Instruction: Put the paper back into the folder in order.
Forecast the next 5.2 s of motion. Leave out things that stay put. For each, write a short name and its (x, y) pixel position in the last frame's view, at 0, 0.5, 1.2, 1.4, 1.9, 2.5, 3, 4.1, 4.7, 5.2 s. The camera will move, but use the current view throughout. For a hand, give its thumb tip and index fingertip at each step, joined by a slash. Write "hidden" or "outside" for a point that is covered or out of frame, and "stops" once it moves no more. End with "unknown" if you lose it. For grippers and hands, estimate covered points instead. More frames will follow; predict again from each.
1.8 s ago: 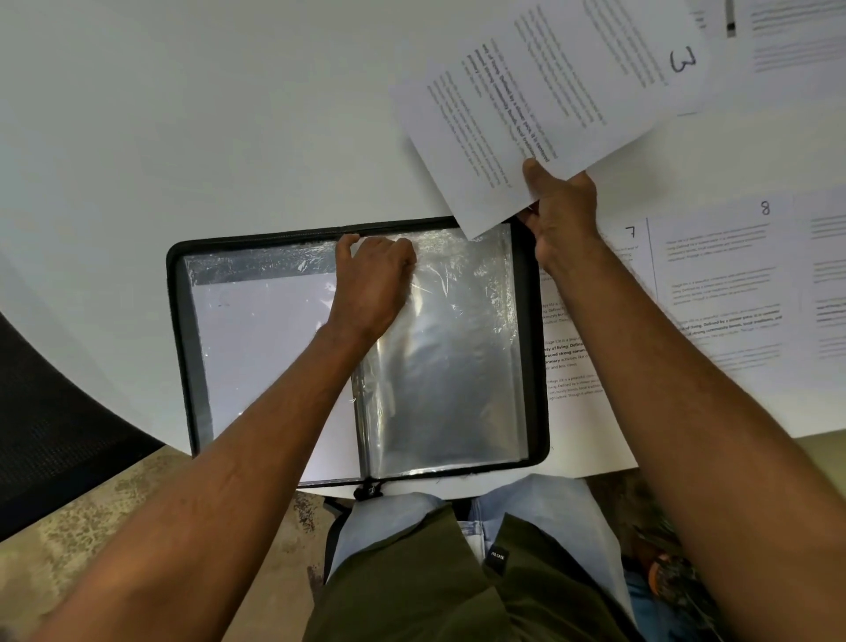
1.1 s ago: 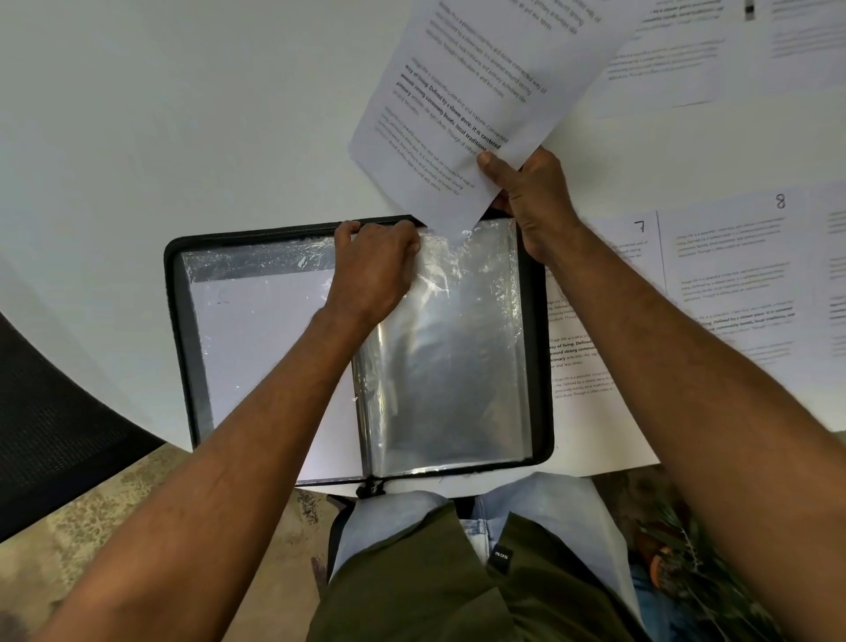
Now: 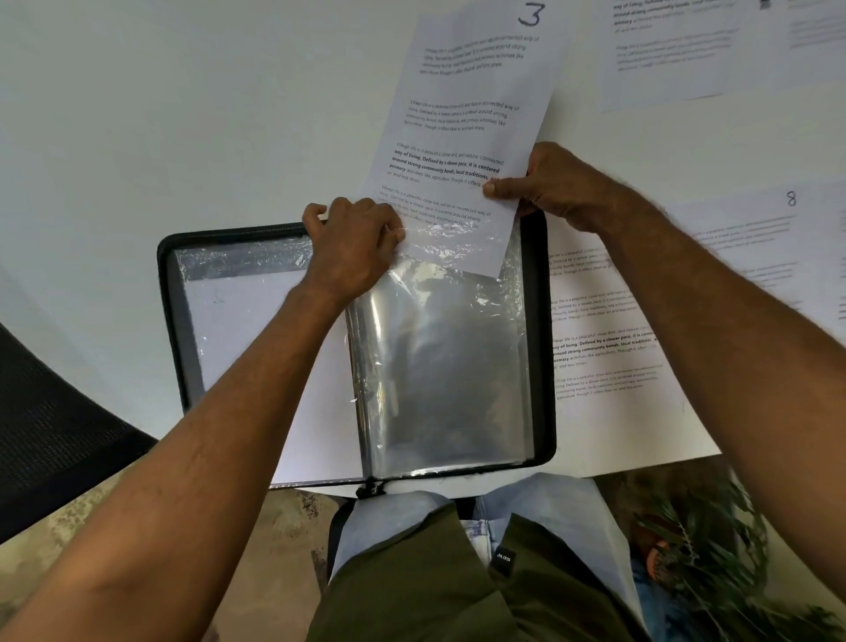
printed sheet numbered 3: (463, 135) (456, 135) (426, 171) (422, 174) (427, 214) (430, 264) (431, 290) (437, 323) (438, 347) (436, 362)
left hand: (394, 229)/(393, 232) (350, 209)/(348, 211) (350, 186)/(351, 187) (356, 190)/(356, 201) (360, 189)/(351, 202) (364, 193)/(346, 204) (363, 202)/(362, 196) (368, 221)/(371, 223) (384, 236)/(377, 236) (385, 232)/(379, 230)
right hand: (485, 188)/(484, 169) (489, 187)/(483, 167) (479, 227)/(473, 204) (470, 197)/(465, 182) (469, 193)/(466, 178) (461, 203)/(460, 190) (463, 207)/(461, 204) (450, 220)/(435, 220) (449, 238)/(431, 245) (441, 247)/(440, 264)

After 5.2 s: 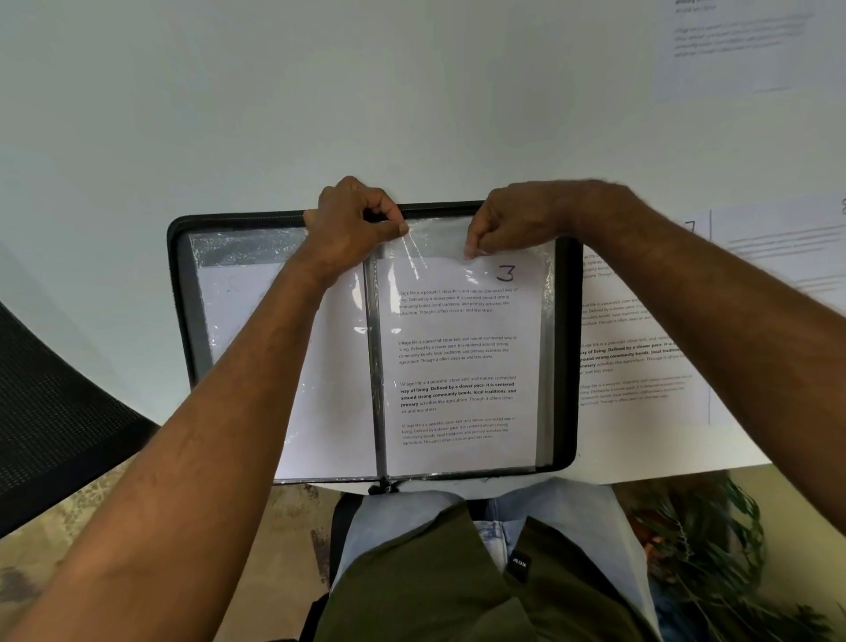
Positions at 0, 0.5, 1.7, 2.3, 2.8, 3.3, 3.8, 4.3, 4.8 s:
printed sheet numbered 3: (460, 365) (466, 373) (440, 428) (302, 407) (296, 372) (277, 343) stops
printed sheet numbered 4: (740, 40) (740, 40) (740, 40) (740, 40) (740, 40) (740, 40) (740, 40) (740, 40) outside
clear plastic sleeve: (463, 348) (467, 349) (432, 395) (297, 385) (297, 356) (276, 328) stops
left hand: (413, 225)/(405, 222) (405, 260)/(394, 217) (494, 460)/(471, 428) (239, 451)/(252, 440) (217, 413)/(216, 432) (234, 414)/(206, 388) (489, 316)/(459, 285) (644, 136)/(609, 91) (705, 66)/outside
right hand: (472, 244)/(469, 262) (486, 255)/(500, 234) (485, 460)/(462, 453) (347, 487)/(323, 480) (393, 432)/(390, 400) (501, 414)/(507, 375) (678, 302)/(703, 255) (810, 111)/outside (777, 21)/outside

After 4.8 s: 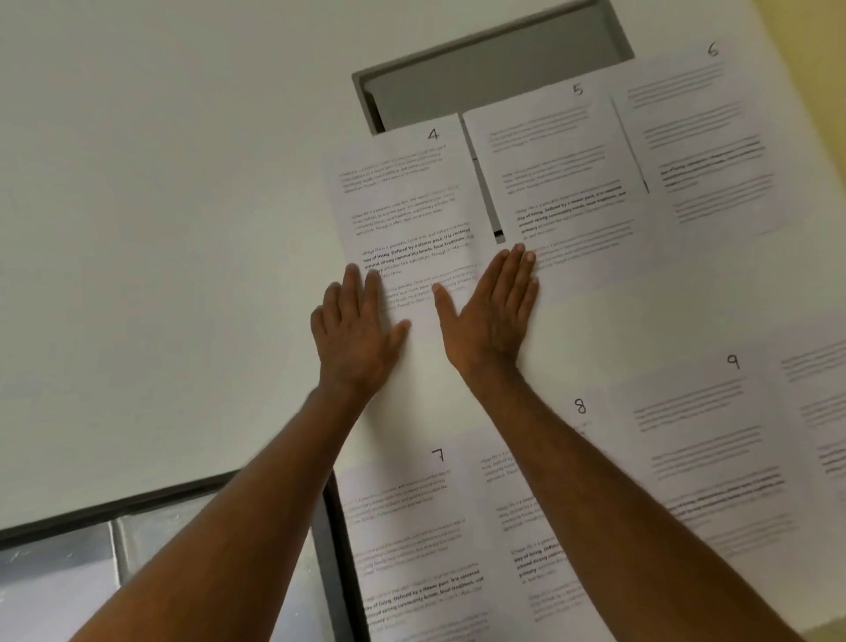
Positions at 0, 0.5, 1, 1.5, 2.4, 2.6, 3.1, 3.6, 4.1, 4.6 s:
printed sheet numbered 4: (410, 228) (395, 224) (429, 251) (441, 333) (299, 524) (283, 549) (273, 558) (283, 570) (322, 480) (295, 365)
clear plastic sleeve: (218, 563) (218, 563) (218, 563) (218, 563) (218, 563) (218, 563) (266, 613) (261, 617) (250, 625) (236, 634)
left hand: (401, 321)/(365, 276) (403, 323)/(366, 277) (398, 347)/(371, 295) (373, 401)/(348, 376) outside/(212, 627) (176, 636)/(187, 624) (157, 576)/(154, 524) (144, 581)/(151, 573) (160, 578)/(163, 571) (158, 536)/(173, 528)
right hand: (441, 283)/(511, 253) (427, 282)/(448, 250) (456, 272)/(474, 261) (477, 361)/(479, 350) (325, 586)/(340, 535) (295, 608)/(317, 557) outside/(303, 602) outside/(314, 618) (287, 577)/(329, 534) (264, 459)/(301, 435)

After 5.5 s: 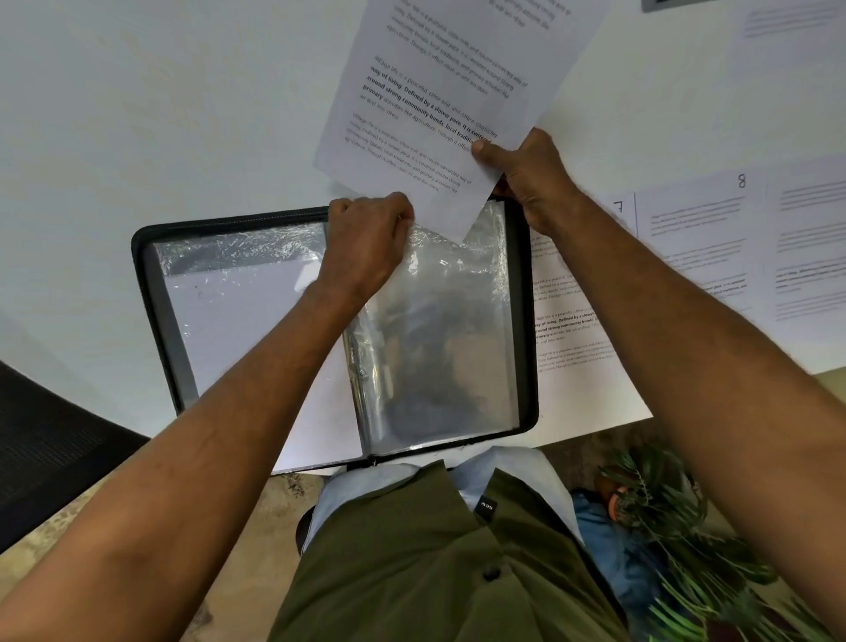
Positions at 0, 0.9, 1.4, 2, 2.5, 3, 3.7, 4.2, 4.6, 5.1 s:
printed sheet numbered 4: (456, 79) (436, 105) (413, 118) (407, 175) (411, 215) (417, 249) (423, 294) (426, 328) (425, 343) (430, 350)
left hand: (401, 215)/(406, 223) (365, 204)/(366, 205) (334, 181)/(333, 177) (335, 184)/(333, 194) (337, 184)/(330, 199) (338, 184)/(325, 200) (347, 195)/(353, 194) (370, 217)/(358, 217) (370, 221)/(359, 216) (368, 250)/(353, 211)
right hand: (474, 152)/(479, 133) (468, 167)/(464, 142) (464, 174)/(456, 148) (456, 155)/(453, 150) (450, 162)/(449, 156) (447, 176)/(452, 169) (449, 194)/(428, 185) (440, 217)/(432, 230) (438, 243)/(431, 240) (459, 239)/(464, 201)

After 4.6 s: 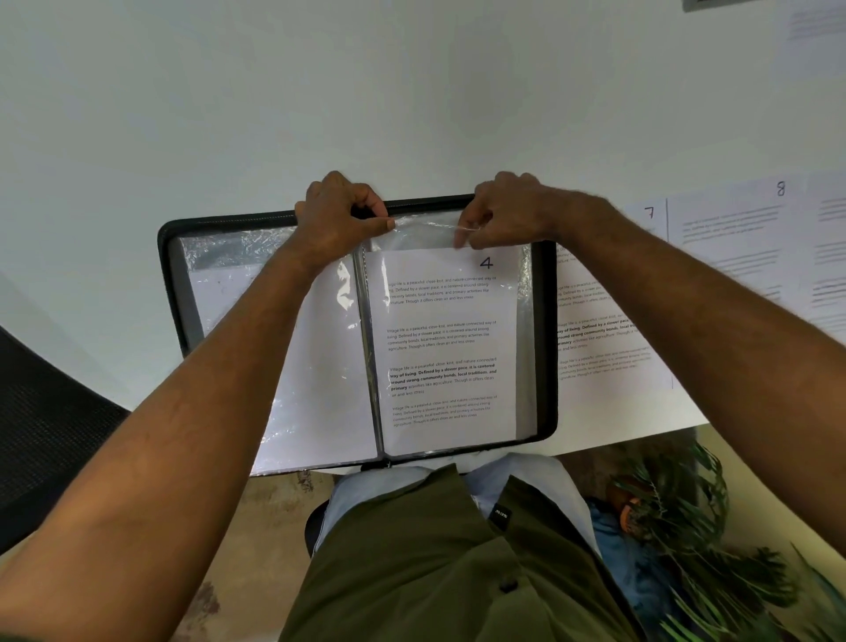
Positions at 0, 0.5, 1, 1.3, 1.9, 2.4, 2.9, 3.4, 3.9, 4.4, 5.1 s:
printed sheet numbered 4: (446, 347) (451, 353) (445, 357) (434, 375) (327, 370) (302, 366) (303, 355) (283, 353) stops
clear plastic sleeve: (448, 335) (451, 336) (446, 334) (437, 352) (325, 353) (299, 350) (301, 340) (281, 339) stops
left hand: (394, 221)/(383, 215) (391, 251)/(377, 211) (394, 364)/(381, 324) (381, 356)/(375, 340) (274, 365)/(309, 366) (197, 383)/(241, 375) (222, 410)/(221, 410) (359, 409)/(352, 372) (507, 331)/(500, 291) (715, 205)/(709, 160) (807, 39)/outside
right hand: (463, 246)/(455, 242) (485, 242)/(492, 204) (491, 343)/(500, 325) (458, 363)/(454, 359) (317, 397)/(307, 395) (301, 414)/(287, 403) (346, 409)/(330, 399) (459, 375)/(444, 353) (622, 326)/(616, 297) (821, 224)/(821, 196) outside

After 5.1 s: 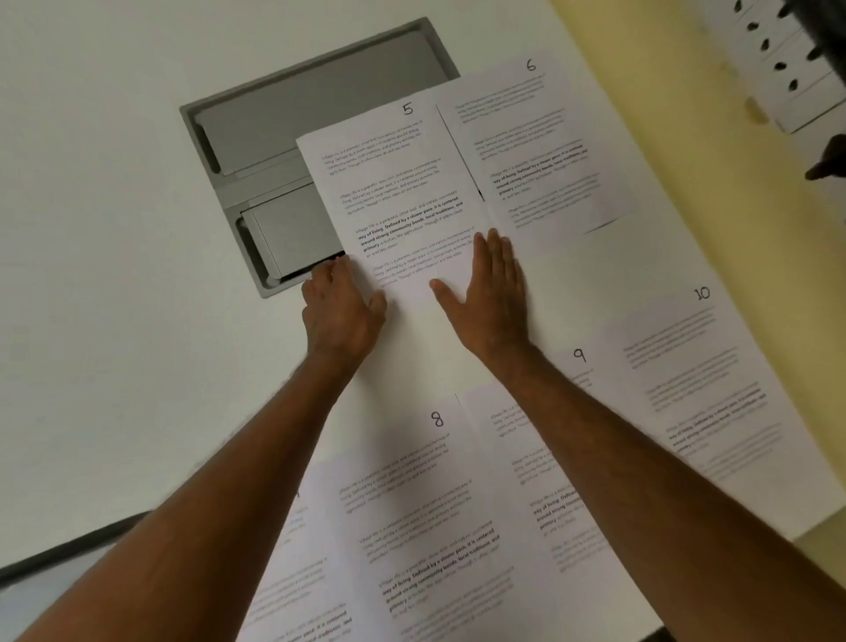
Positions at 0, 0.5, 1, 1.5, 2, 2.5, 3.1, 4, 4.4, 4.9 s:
printed sheet numbered 5: (397, 201) (388, 206) (362, 253) (286, 386) (172, 534) (114, 583) (150, 563) (159, 391) (124, 379) (71, 423)
clear plastic sleeve: (40, 602) (40, 602) (40, 602) (40, 602) (40, 602) (40, 602) outside outside outside outside
left hand: (378, 293)/(346, 262) (365, 253)/(355, 254) (322, 333)/(327, 305) (196, 526)/(208, 488) outside outside outside outside outside outside
right hand: (433, 282)/(487, 236) (416, 288)/(478, 238) (413, 320)/(459, 278) (336, 436)/(351, 416) (170, 630)/(189, 585) outside/(116, 641) outside/(150, 632) (87, 511)/(126, 487) (61, 486)/(107, 460) (34, 519)/(74, 483)

